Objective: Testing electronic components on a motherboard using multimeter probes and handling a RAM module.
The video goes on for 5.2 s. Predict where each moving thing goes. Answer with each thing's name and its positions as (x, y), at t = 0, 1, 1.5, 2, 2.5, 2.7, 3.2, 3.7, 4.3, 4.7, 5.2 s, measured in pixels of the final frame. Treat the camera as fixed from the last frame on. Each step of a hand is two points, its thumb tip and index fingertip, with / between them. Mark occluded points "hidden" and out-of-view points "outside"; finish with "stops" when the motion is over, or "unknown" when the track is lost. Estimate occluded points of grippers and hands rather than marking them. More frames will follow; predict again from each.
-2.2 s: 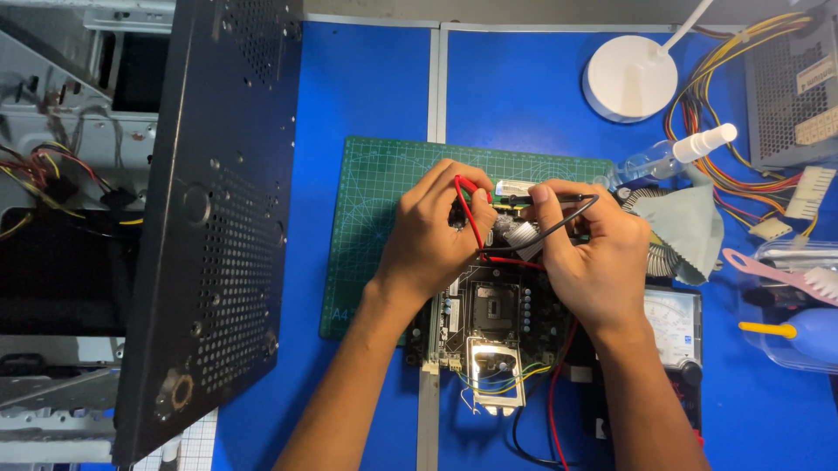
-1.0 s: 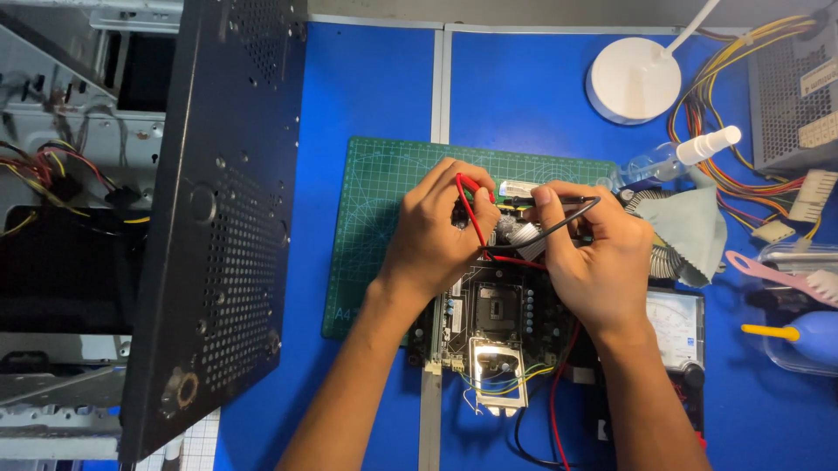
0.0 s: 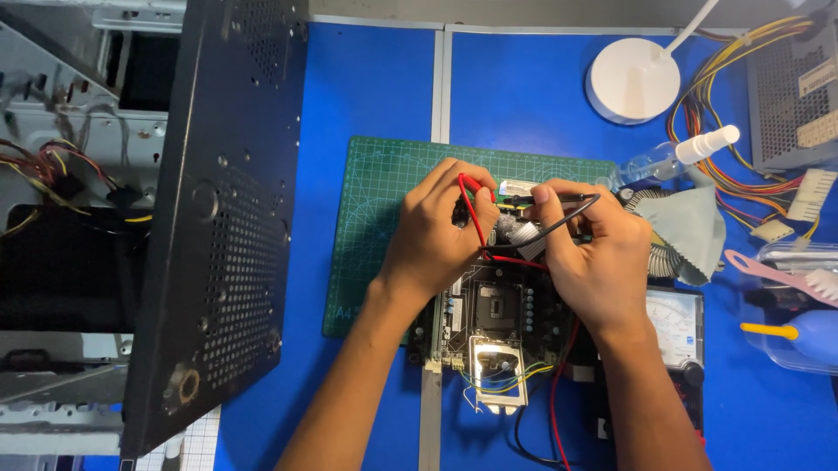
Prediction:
red multimeter probe: (471, 183) (476, 183) (474, 168) (469, 166) (466, 168) (466, 168) (461, 165) (464, 165) (463, 167) (459, 166) (448, 161)
black multimeter probe: (532, 200) (562, 181) (533, 180) (530, 173) (537, 162) (535, 162) (525, 173) (518, 182) (517, 182) (516, 181) (506, 180)
green RAM module: (522, 190) (515, 165) stops
left hand: (485, 187)/(490, 197) (489, 183)/(500, 175) (483, 172)/(488, 155) (481, 170)/(485, 159) (478, 169)/(485, 163) (479, 168)/(483, 163) (471, 162)/(476, 156) (473, 164)/(479, 165) (472, 166)/(478, 166) (469, 168)/(478, 167) (458, 159)/(466, 157)
right hand: (543, 187)/(536, 195) (578, 174)/(562, 176) (550, 184)/(545, 177) (548, 187)/(540, 173) (540, 179)/(537, 154) (539, 186)/(535, 158) (538, 189)/(533, 165) (537, 187)/(529, 178) (537, 187)/(530, 183) (539, 186)/(529, 183) (526, 189)/(517, 181)

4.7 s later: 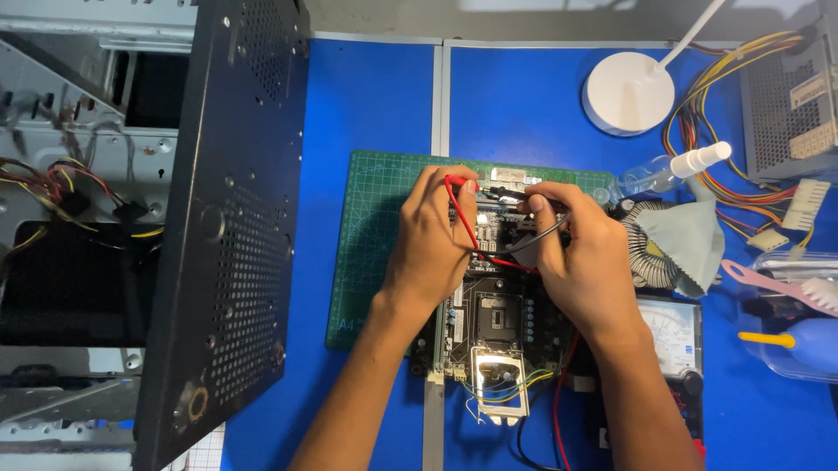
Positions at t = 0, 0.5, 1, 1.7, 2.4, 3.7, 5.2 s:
red multimeter probe: (458, 181) (447, 176) stops
black multimeter probe: (515, 195) (504, 194) (498, 195) (498, 194) (497, 195) (506, 195) (498, 195)
left hand: (468, 183)/(476, 181) (457, 174)/(465, 171) stops
right hand: (537, 200)/(527, 197) (524, 203)/(515, 195) (517, 204)/(508, 191) (514, 204)/(504, 189) (513, 204)/(503, 189) (524, 199)/(515, 195) (515, 204)/(507, 194)

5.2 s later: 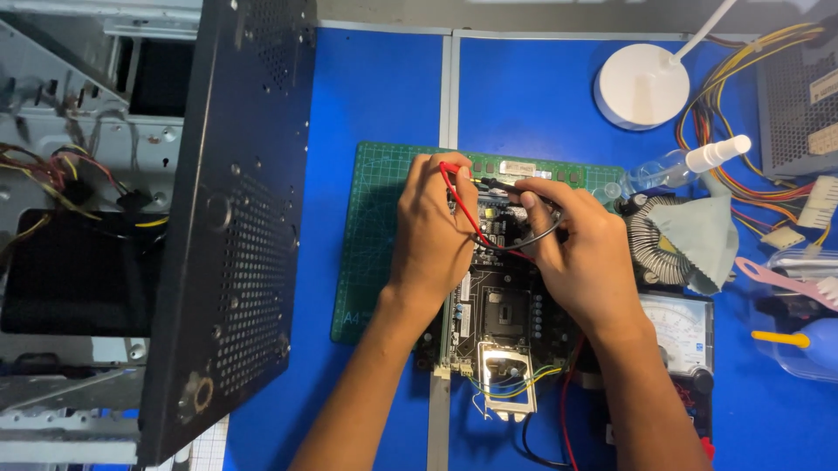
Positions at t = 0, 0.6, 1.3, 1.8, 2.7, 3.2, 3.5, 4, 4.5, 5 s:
right hand: (525, 198)/(517, 188) (524, 193)/(516, 183) (525, 197)/(515, 187) (530, 194)/(522, 186) (527, 195)/(519, 187) (530, 194)/(523, 190) (533, 193)/(525, 190) (536, 192)/(525, 192) (544, 190)/(531, 187) (543, 191)/(528, 187)

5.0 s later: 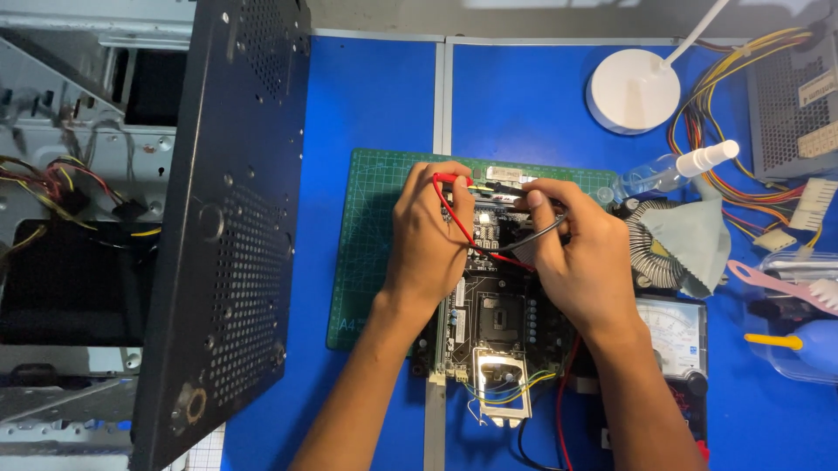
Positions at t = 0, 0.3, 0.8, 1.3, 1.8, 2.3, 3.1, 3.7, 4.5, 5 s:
right hand: (535, 196)/(521, 193) (533, 198)/(521, 196) (544, 194)/(531, 193) (547, 192)/(533, 192) (548, 187)/(536, 185) (546, 191)/(534, 189) (550, 188)/(538, 190) stops

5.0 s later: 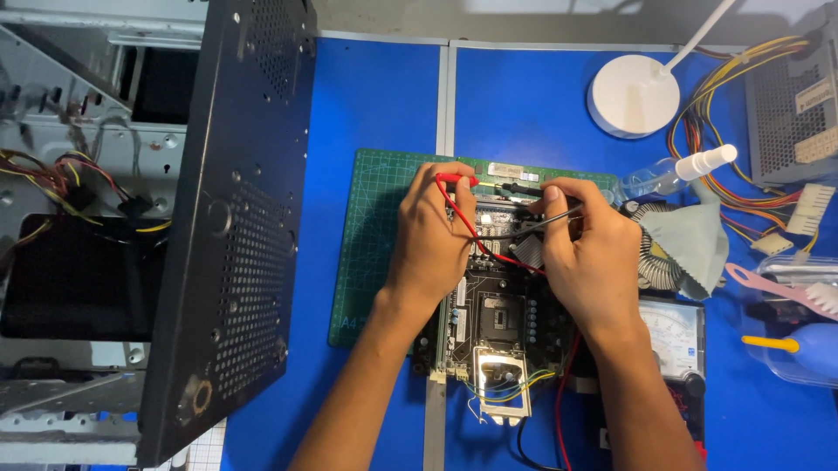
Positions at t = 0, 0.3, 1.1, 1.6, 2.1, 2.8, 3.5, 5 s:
red multimeter probe: (453, 178) (452, 179) (452, 179) (453, 178) (471, 183) (495, 188) (493, 187) (507, 179)
black multimeter probe: (528, 191) (532, 192) (532, 193) (541, 192) (543, 194) (552, 194) (555, 195) (567, 197)
green RAM module: (511, 173) (511, 173) (510, 174) (511, 174) (513, 176) (524, 177) stops
left hand: (463, 180)/(471, 177) (462, 181)/(472, 179) (460, 180)/(469, 177) (461, 179)/(471, 174) (482, 184)/(488, 174) (504, 194)/(505, 187) (500, 193)/(501, 189) (518, 182)/(518, 181)
right hand: (554, 189)/(542, 192) (560, 187)/(548, 191) (561, 188)/(549, 193) (570, 188)/(557, 193) (574, 188)/(563, 193) (580, 187)/(565, 192) (588, 189)/(573, 196) (603, 193)/(590, 200)

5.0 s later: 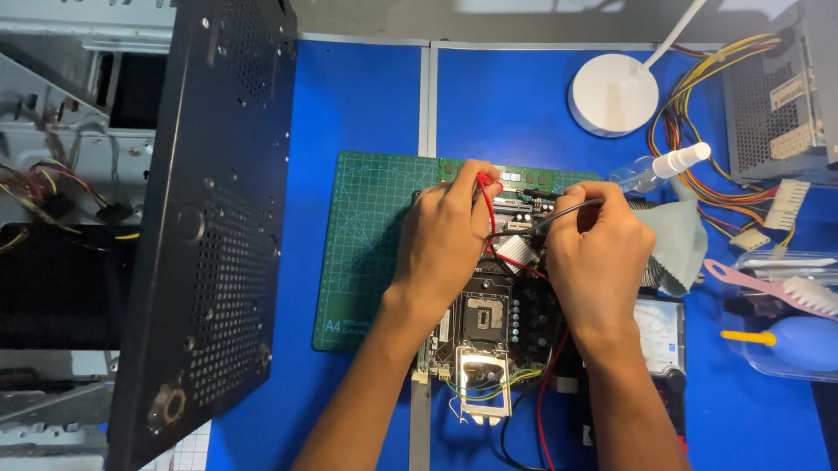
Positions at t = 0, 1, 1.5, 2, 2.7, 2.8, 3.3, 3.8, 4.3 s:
red multimeter probe: (486, 179) (486, 178) (479, 175) (468, 170) (457, 169) (456, 168) (445, 164) (430, 163) (441, 163)
black multimeter probe: (547, 196) (559, 190) (546, 186) (541, 182) (542, 181) (538, 179) (510, 181) (494, 187) (492, 187)
left hand: (496, 182)/(498, 182) (498, 186)/(495, 180) (491, 180)/(488, 173) (478, 173)/(475, 170) (466, 170)/(463, 170) (467, 170)/(463, 171) (457, 164)/(453, 161) (437, 166)/(436, 162) (448, 165)/(449, 164)
right hand: (582, 192)/(570, 199) (590, 188)/(578, 195) (573, 182)/(562, 187) (568, 182)/(558, 184) (571, 179)/(557, 185) (562, 178)/(549, 181) (530, 186)/(523, 182) (505, 203)/(501, 188) (508, 203)/(502, 188)

